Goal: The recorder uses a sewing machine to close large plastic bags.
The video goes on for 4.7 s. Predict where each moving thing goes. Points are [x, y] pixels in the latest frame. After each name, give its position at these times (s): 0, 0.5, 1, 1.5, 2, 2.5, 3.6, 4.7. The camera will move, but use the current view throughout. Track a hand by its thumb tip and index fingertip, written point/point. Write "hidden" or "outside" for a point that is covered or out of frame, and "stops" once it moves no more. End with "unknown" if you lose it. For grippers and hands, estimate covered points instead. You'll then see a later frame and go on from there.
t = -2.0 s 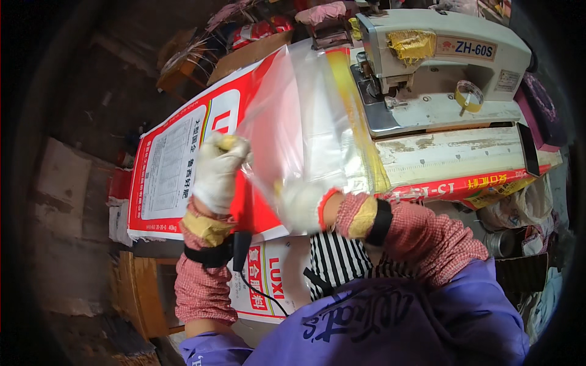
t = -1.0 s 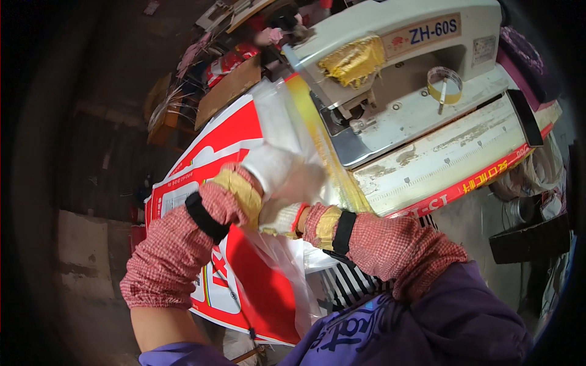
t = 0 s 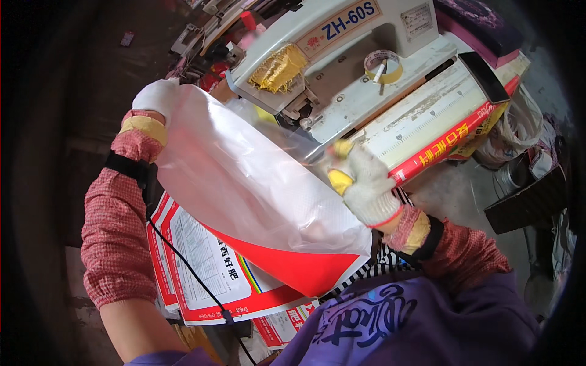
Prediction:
red and white LUXI plastic bag with clear liner: [252, 215] [263, 236] [279, 240] [278, 235] [266, 233] [241, 205] [244, 178] [212, 154]
left hand: [174, 89]/[172, 87] [198, 83]/[191, 84] [276, 111]/[273, 104] [270, 120]/[273, 113] [277, 135]/[284, 129] [224, 75]/[227, 74] [312, 286]/[308, 284] [250, 244]/[260, 233]
right hand: [324, 172]/[322, 161] [311, 200]/[319, 193] [329, 216]/[333, 212] [367, 210]/[368, 208] [379, 226]/[373, 212] [295, 148]/[298, 143] [309, 184]/[308, 181] [303, 158]/[308, 149]

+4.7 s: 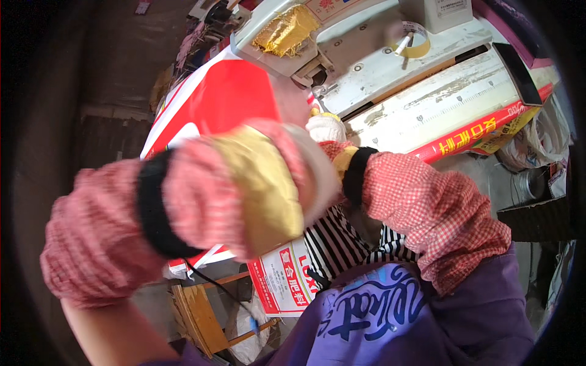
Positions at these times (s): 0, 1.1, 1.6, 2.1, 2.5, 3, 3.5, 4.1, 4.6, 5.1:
red and white LUXI plastic bag with clear liner: [220, 114] [235, 125] [232, 129] [203, 124] [198, 134] [216, 208] [237, 256] [278, 284] [303, 268] [291, 277]
left hand: [247, 212]/[261, 202] [342, 234]/[359, 224] [330, 235]/[333, 231] [298, 98]/[296, 97] [160, 194]/[158, 186] [210, 279]/[222, 262] [296, 320]/[298, 311] [344, 321]/[346, 316] [352, 303]/[352, 303] [290, 278]/[292, 281]
right hand: [320, 125]/[326, 116] [302, 146]/[300, 139] [329, 123]/[331, 121] [304, 113]/[301, 104] [276, 121]/[281, 111] [270, 279]/[276, 270] [270, 166]/[269, 170] [291, 215]/[293, 220] [287, 246]/[291, 250] [300, 190]/[304, 197]

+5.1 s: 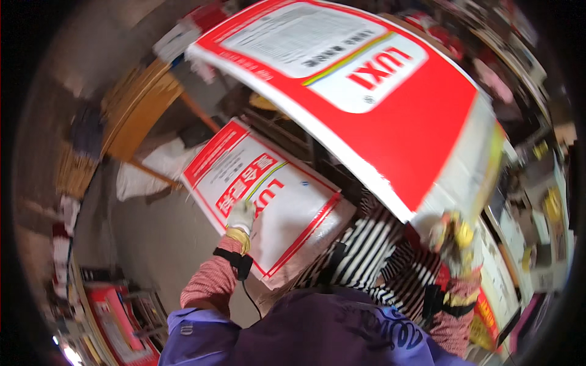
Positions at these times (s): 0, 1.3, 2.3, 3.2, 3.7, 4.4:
red and white LUXI plastic bag with clear liner: [357, 78] [348, 77] [343, 84] [313, 107] [315, 108] [323, 111]
left hand: [268, 202]/[264, 205] [438, 137]/[431, 132] [360, 267]/[358, 259] [477, 104]/[477, 98] [491, 126]/[504, 121] [486, 96]/[481, 93]
right hand: [463, 224]/[448, 222] [445, 145]/[441, 155] [479, 127]/[469, 117] [415, 141]/[415, 120] [409, 138]/[403, 122] [403, 154]/[402, 145]

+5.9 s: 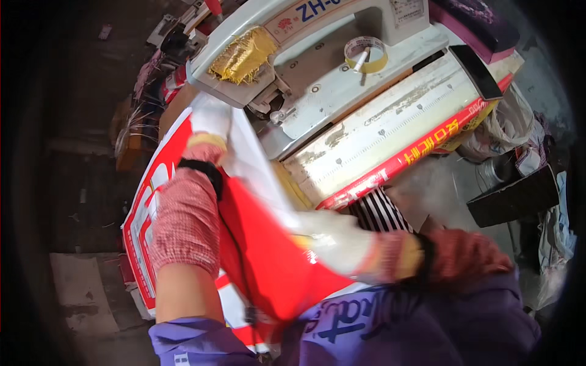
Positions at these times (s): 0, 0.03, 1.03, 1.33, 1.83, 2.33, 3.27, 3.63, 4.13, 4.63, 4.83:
red and white LUXI plastic bag with clear liner: [238, 233] [239, 235] [238, 210] [224, 173] [216, 153] [204, 183] [194, 168] [200, 197] [200, 184] [210, 184] [203, 161]
left hand: [214, 90]/[211, 89] [224, 102]/[221, 101] [222, 100]/[218, 92] [201, 71]/[198, 63] [268, 249]/[260, 240] [280, 318]/[282, 312] [273, 277]/[272, 268] [256, 311]/[252, 298] [247, 311]/[230, 294] [339, 287]/[342, 275] [321, 266]/[333, 254]
right hand: [297, 230]/[296, 219] [317, 235]/[313, 225] [319, 201]/[332, 200] [274, 147]/[272, 141] [278, 138]/[281, 138] [274, 175]/[276, 174] [277, 158]/[279, 135] [279, 156]/[281, 128] [272, 167]/[275, 153] [265, 171]/[269, 159] [266, 170]/[269, 160]

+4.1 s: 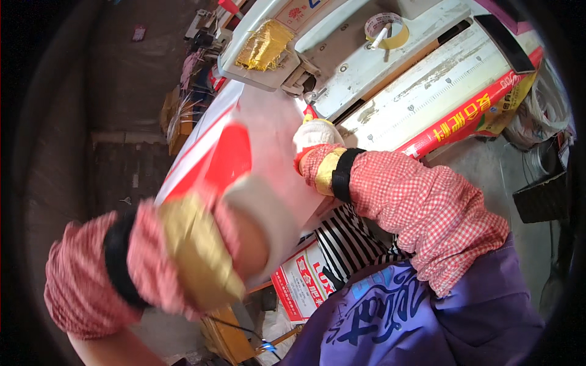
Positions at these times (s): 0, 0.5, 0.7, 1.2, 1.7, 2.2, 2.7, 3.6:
red and white LUXI plastic bag with clear liner: [238, 160] [246, 160] [241, 141] [221, 147] [188, 130] [200, 173] [248, 209] [299, 294]
left hand: [264, 267]/[253, 252] [348, 256]/[355, 245] [333, 233]/[348, 223] [325, 228]/[323, 224] [273, 114]/[271, 115] [160, 220]/[147, 213] [261, 291]/[262, 283] [376, 327]/[381, 326]
right hand: [308, 145]/[312, 132] [301, 148]/[305, 138] [303, 148]/[307, 139] [316, 127]/[324, 128] [279, 136]/[279, 113] [224, 231]/[239, 233] [295, 156]/[286, 170] [298, 239]/[303, 242]

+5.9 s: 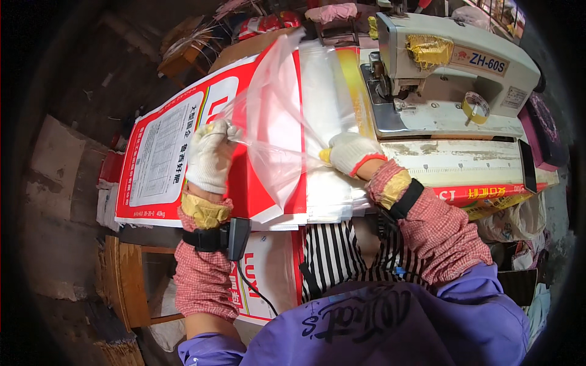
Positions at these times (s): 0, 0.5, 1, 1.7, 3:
red and white LUXI plastic bag with clear liner: [215, 146] [218, 172] [230, 187] [237, 188] [314, 158]
left hand: [244, 124]/[247, 129] [246, 236]/[243, 229] [291, 135]/[297, 115] [293, 58]/[290, 56] outside
right hand: [322, 155]/[335, 154] [296, 201]/[291, 195] [287, 111]/[279, 98] [253, 189]/[241, 177] [354, 181]/[362, 174]

